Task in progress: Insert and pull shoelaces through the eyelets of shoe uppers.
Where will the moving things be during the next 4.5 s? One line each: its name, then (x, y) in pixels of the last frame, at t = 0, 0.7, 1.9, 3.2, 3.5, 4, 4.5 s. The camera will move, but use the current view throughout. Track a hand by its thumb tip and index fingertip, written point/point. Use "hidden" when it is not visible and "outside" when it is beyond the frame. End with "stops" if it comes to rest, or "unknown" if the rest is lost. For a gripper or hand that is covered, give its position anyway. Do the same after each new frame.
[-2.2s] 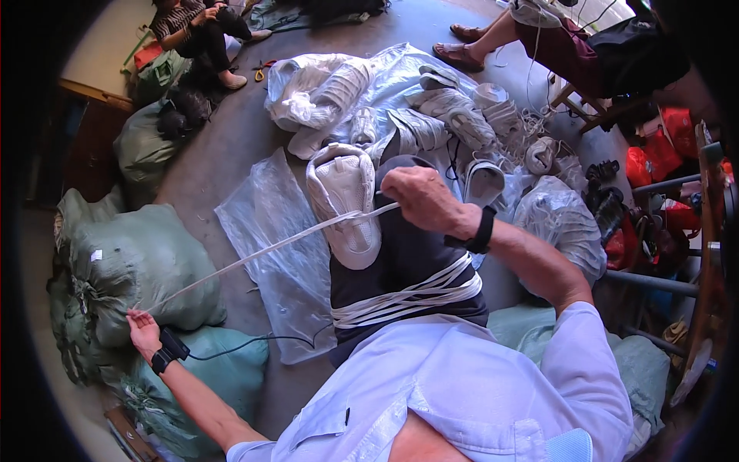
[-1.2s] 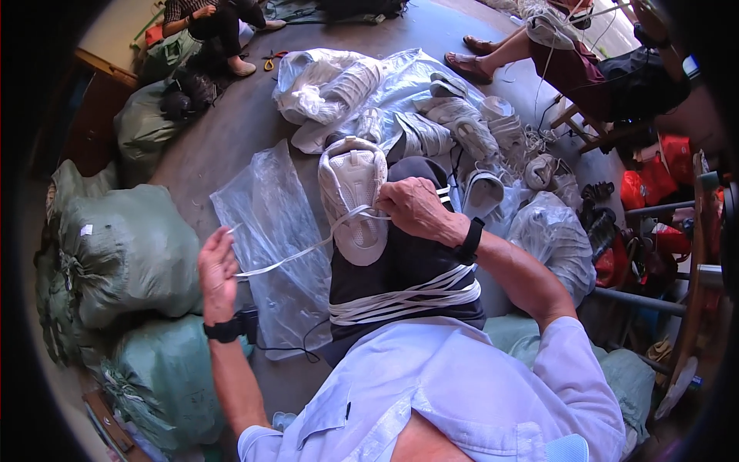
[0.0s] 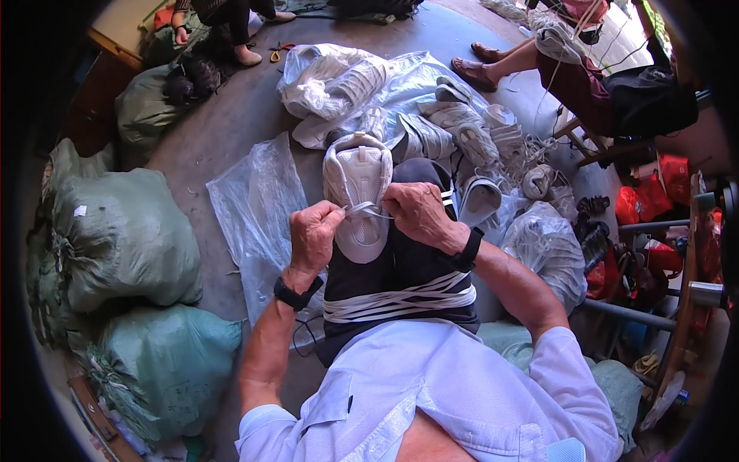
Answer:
flat white shoelace: (363, 208) (368, 208) (355, 212) (419, 196) (417, 195) (424, 196) (424, 195)
left hand: (344, 212)/(343, 218) (348, 208)/(345, 203) (353, 151)/(358, 154) (358, 224)/(340, 216) (345, 211)/(351, 213) (342, 203)/(352, 203) (358, 203)/(354, 193)
right hand: (390, 203)/(394, 203) (390, 207)/(388, 198) (371, 201)/(365, 192) (596, 155)/(595, 159) (591, 159)/(589, 162) (615, 173)/(613, 174) (602, 172)/(601, 176)

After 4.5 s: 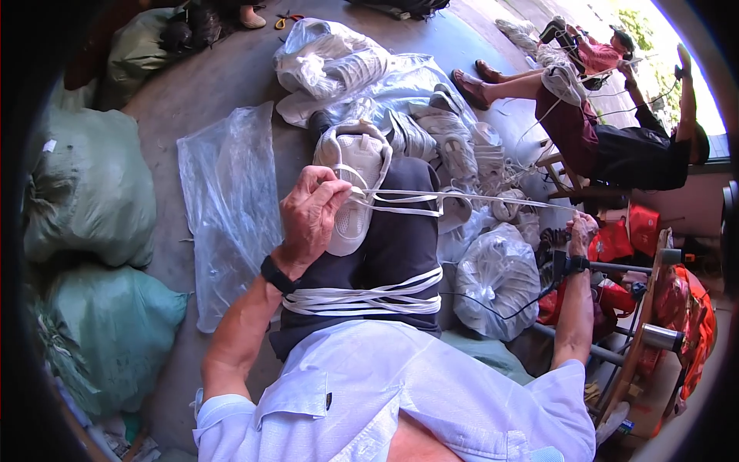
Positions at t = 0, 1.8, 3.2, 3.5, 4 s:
flat white shoelace: (404, 195) (404, 194) (326, 180) (305, 184) (341, 182)
left hand: (344, 190)/(343, 179) (339, 180)/(348, 169) (112, 127)/(123, 118) (42, 166)/(45, 163) (220, 135)/(219, 116)
right hand: (577, 209)/(574, 212) (601, 213)/(597, 216) (396, 207)/(397, 199) (370, 199)/(373, 184) (424, 201)/(424, 200)

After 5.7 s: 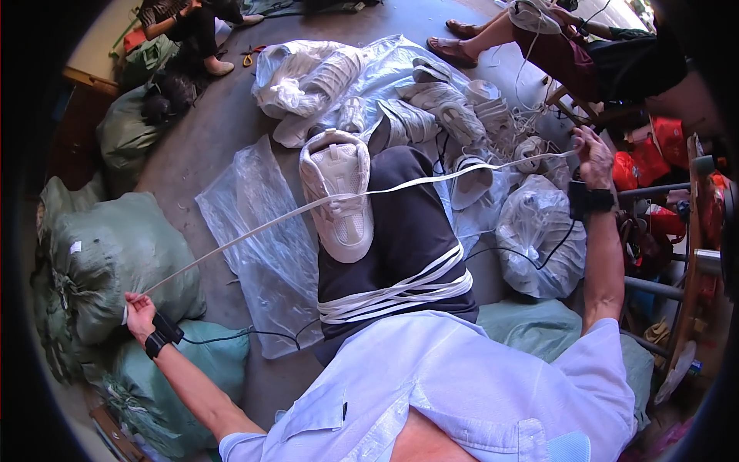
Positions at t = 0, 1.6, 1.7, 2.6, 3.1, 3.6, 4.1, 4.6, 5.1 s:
flat white shoelace: (342, 196) (348, 196) (349, 196) (348, 199) (352, 198) (334, 201) (365, 189) (406, 174) (396, 181)
left hand: (125, 298)/(125, 290) (321, 202)/(325, 208) (323, 203)/(325, 209) (325, 193)/(329, 183) (348, 180)/(344, 181) (316, 146)/(322, 148) (326, 150)/(331, 154) stops
right hand: (585, 130)/(582, 126) (378, 189)/(380, 190) (379, 188)/(380, 188) (375, 190)/(372, 181) (358, 173)/(365, 169) (344, 184)/(336, 174) (424, 140)/(420, 137) (605, 111)/(608, 114) (501, 135)/(503, 131)

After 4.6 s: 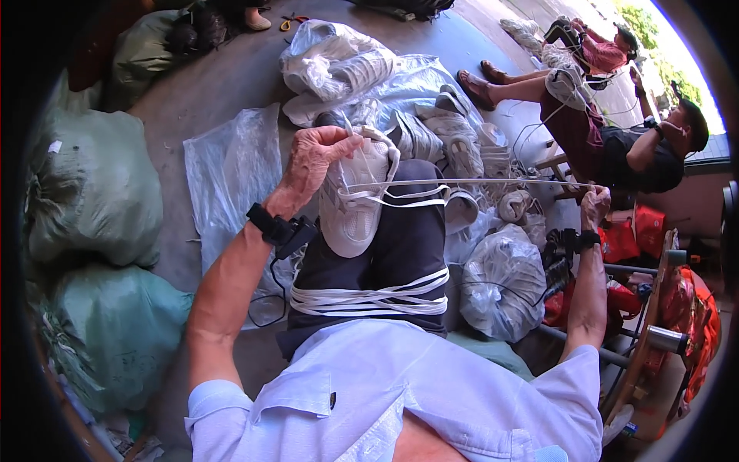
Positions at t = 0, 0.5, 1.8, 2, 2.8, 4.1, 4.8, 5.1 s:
flat white shoelace: (404, 187) (402, 191) (325, 180) (332, 179) (375, 180) (326, 182) (347, 184) (355, 183)
left hand: (360, 141)/(360, 146) (355, 141)/(356, 145) (55, 163)/(57, 167) (67, 144)/(67, 150) unknown
right hand: (592, 184)/(594, 188) (502, 180)/(505, 176) (383, 188)/(390, 173) (390, 196)/(392, 193) (568, 213)/(569, 217) (412, 184)/(407, 163) (406, 194)/(405, 173) (404, 195)/(400, 182)

